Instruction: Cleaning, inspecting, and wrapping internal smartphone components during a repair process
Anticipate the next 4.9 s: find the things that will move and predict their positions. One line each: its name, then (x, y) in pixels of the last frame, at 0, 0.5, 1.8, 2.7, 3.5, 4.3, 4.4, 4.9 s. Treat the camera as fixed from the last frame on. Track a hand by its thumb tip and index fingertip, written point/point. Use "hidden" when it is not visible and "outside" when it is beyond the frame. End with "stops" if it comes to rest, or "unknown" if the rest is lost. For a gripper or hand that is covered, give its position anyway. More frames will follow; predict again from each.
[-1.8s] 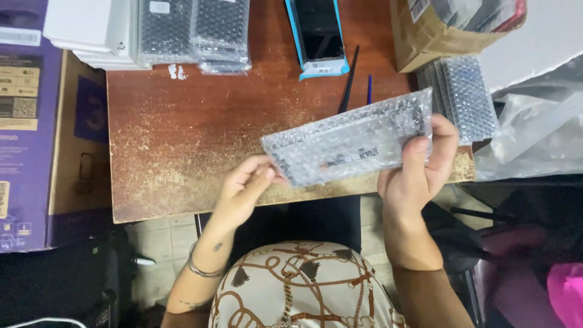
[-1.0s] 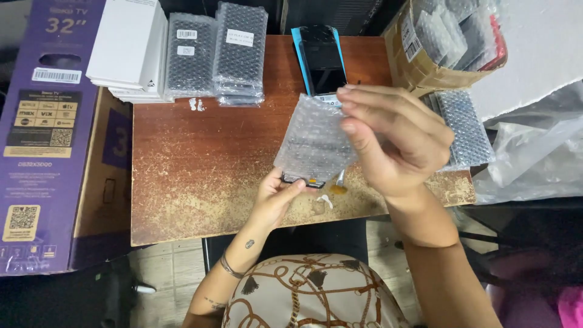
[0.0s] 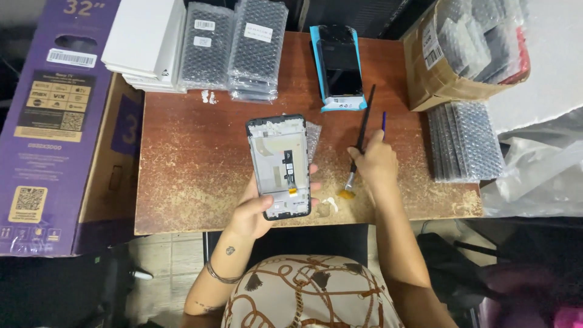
phone screen assembly with orange connector: (280, 168) (305, 169) (335, 187) (335, 185) (332, 187) (314, 183) (315, 185) (329, 186)
black-handled brush: (360, 142) (447, 169) (476, 215) (444, 184) (450, 202) (357, 130) stops
blue-handled brush: (383, 124) (383, 124) (383, 124) (383, 124) (383, 124) (381, 149) (397, 155) (417, 218)
left hand: (276, 203)/(286, 154) (275, 179)/(322, 159) (309, 209)/(339, 183) (308, 211)/(338, 188) (304, 202)/(337, 180) (281, 178)/(340, 180) (280, 177)/(341, 177) (305, 196)/(347, 173)
right hand: (351, 150)/(374, 142) (437, 168)/(460, 161) (454, 204)/(483, 216) (500, 202)/(461, 198) (523, 269)/(496, 227) (379, 154)/(385, 159) (395, 157)/(399, 161) (409, 216)/(402, 210)

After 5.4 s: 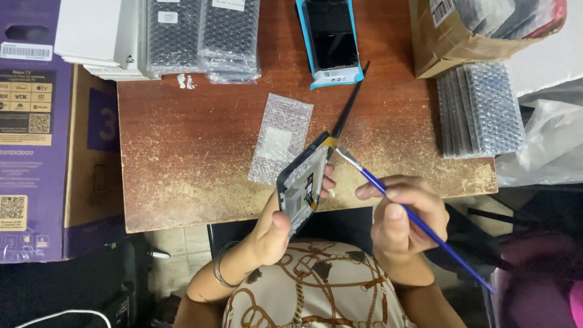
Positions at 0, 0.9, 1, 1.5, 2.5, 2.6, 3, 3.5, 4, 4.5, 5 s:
phone screen assembly with orange connector: (303, 186) (300, 186) (301, 186) (303, 186) (299, 180) (298, 182) (276, 156) (273, 152) (263, 148) (243, 147) (245, 148)
blue-handled brush: (407, 212) (419, 209) (434, 199) (443, 209) (422, 217) (392, 224) (398, 236) (374, 250) (380, 242) (371, 247) (388, 234)
left hand: (273, 216)/(322, 169) (271, 215)/(317, 171) (271, 214)/(317, 171) (273, 210)/(321, 175) (261, 188)/(326, 165) (258, 183)/(324, 164) (232, 161)/(316, 146) (226, 152)/(312, 133) (221, 164)/(295, 128) (207, 181)/(266, 123) (208, 181)/(272, 126)
right hand: (388, 215)/(382, 207) (398, 192)/(390, 184) (399, 190)/(390, 183) (405, 185)/(396, 180) (383, 210)/(371, 209) (364, 215)/(352, 212) (362, 220)/(348, 217) (346, 234)/(330, 234) (353, 229)/(344, 226) (343, 226)/(334, 221) (359, 215)/(351, 210)

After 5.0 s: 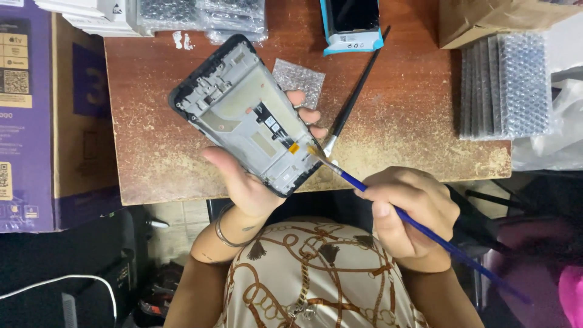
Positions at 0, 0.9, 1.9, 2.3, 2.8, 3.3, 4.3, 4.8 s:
phone screen assembly with orange connector: (249, 117) (218, 117) (231, 123) (238, 127) (250, 126) (256, 118) (260, 119) (247, 126)
blue-handled brush: (414, 223) (339, 197) (340, 194) (345, 197) (441, 241) (451, 230) (432, 247) (405, 237)
left hand: (207, 153)/(280, 91) (167, 178)/(282, 99) (186, 202)/(304, 112) (190, 192)/(296, 107) (203, 185)/(318, 107) (214, 175)/(310, 99) (216, 170)/(305, 100) (205, 180)/(298, 102)
right hand: (377, 198)/(366, 191) (346, 209)/(359, 224) (345, 205)/(367, 220) (349, 208)/(372, 224) (463, 272)/(426, 229) (436, 229)/(402, 210) (411, 242)/(384, 229) (403, 244)/(380, 221)

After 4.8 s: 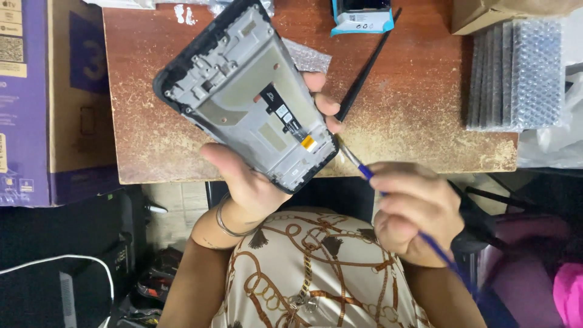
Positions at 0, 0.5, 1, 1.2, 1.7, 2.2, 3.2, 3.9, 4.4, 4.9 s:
phone screen assembly with orange connector: (250, 100) (268, 100) (286, 114) (284, 119) (295, 120) (307, 125) (316, 128) (330, 129) (341, 114) (320, 151)
blue-handled brush: (410, 223) (408, 247) (421, 243) (446, 227) (459, 231) (496, 250) (458, 224) (501, 202) (472, 115) (435, 95)
left hand: (204, 155)/(304, 78) (224, 148)/(310, 78) (246, 166)/(328, 92) (243, 167)/(324, 92) (248, 147)/(344, 102) (255, 142)/(361, 114) (266, 138)/(361, 121) (294, 148)/(357, 120) (351, 149)/(332, 83) (276, 133)/(350, 143)
right hand: (408, 229)/(384, 207) (391, 243)/(367, 227) (405, 235)/(379, 217) (433, 219)/(402, 192) (444, 225)/(408, 211) (474, 235)/(425, 222) (427, 228)/(395, 198) (461, 183)/(424, 169) (409, 127)/(427, 144) (372, 113)/(407, 125)

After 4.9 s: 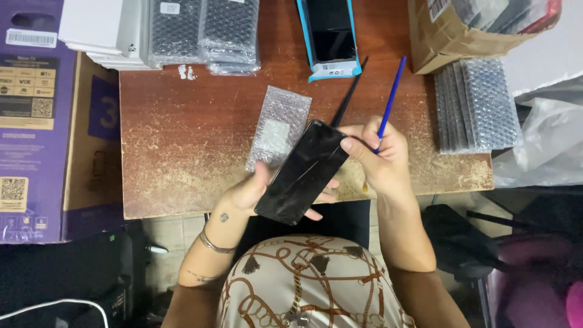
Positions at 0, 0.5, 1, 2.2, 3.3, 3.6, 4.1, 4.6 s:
phone screen assembly with orange connector: (303, 172) (302, 158) (304, 152) (235, 141) (181, 163) (206, 170) (222, 176) (247, 188)
clear bubble wrap sleeve: (278, 128) (278, 128) (278, 128) (278, 128) (236, 140) (256, 123) (281, 125) (281, 139)
blue-handled brush: (384, 118) (418, 187) (353, 201) (383, 103) (386, 135) stops
left hand: (263, 157)/(329, 164) (277, 151)/(325, 154) (278, 143)/(325, 149) (202, 142)/(250, 129) (147, 169)/(196, 149) (174, 172)/(224, 157) (196, 174)/(244, 166) (233, 168)/(277, 180)
right hand: (347, 138)/(377, 146) (417, 183)/(393, 160) (339, 195)/(324, 188) (376, 118)/(399, 117) (296, 150)/(260, 112) (312, 150)/(281, 87) (323, 144)/(295, 90) (327, 152)/(292, 103)

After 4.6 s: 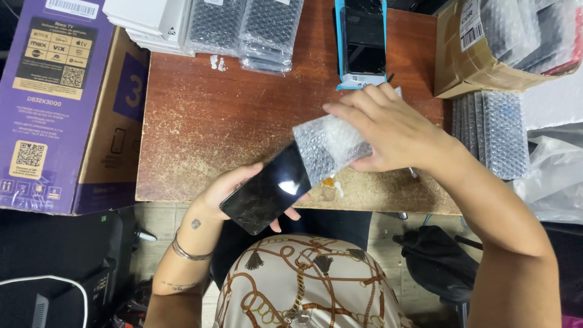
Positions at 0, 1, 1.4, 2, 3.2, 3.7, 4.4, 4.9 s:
phone screen assembly with orange connector: (271, 187) (335, 141) (348, 142) (387, 185) hidden hidden hidden hidden
clear bubble wrap sleeve: (332, 144) (354, 139) (369, 142) (406, 185) (504, 134) (525, 134) stops
blue-handled brush: (413, 172) (413, 172) (413, 172) (413, 172) (413, 172) (413, 172) (413, 172) (400, 147)
bubble wrap sleeve with white label: (271, 20) (271, 20) (271, 20) (271, 20) (271, 20) (277, 5) (378, 106) (276, 100)
phone screen assembly with black flex cable: hidden hidden hidden hidden outside (277, 7) (365, 125) (409, 121)
left hand: (261, 165)/(301, 182) (350, 104)/(339, 126) (368, 124)/(327, 143) (398, 177)/(361, 183) (322, 34)/outside (284, 50)/outside (299, 125)/(407, 85) (309, 149)/(298, 98)
right hand: (351, 162)/(328, 111) (322, 166)/(356, 111) (337, 167)/(375, 116) (362, 200)/(396, 148) (488, 117)/(541, 105) (402, 131)/(413, 113) (382, 139)/(382, 131) (409, 165)/(423, 156)

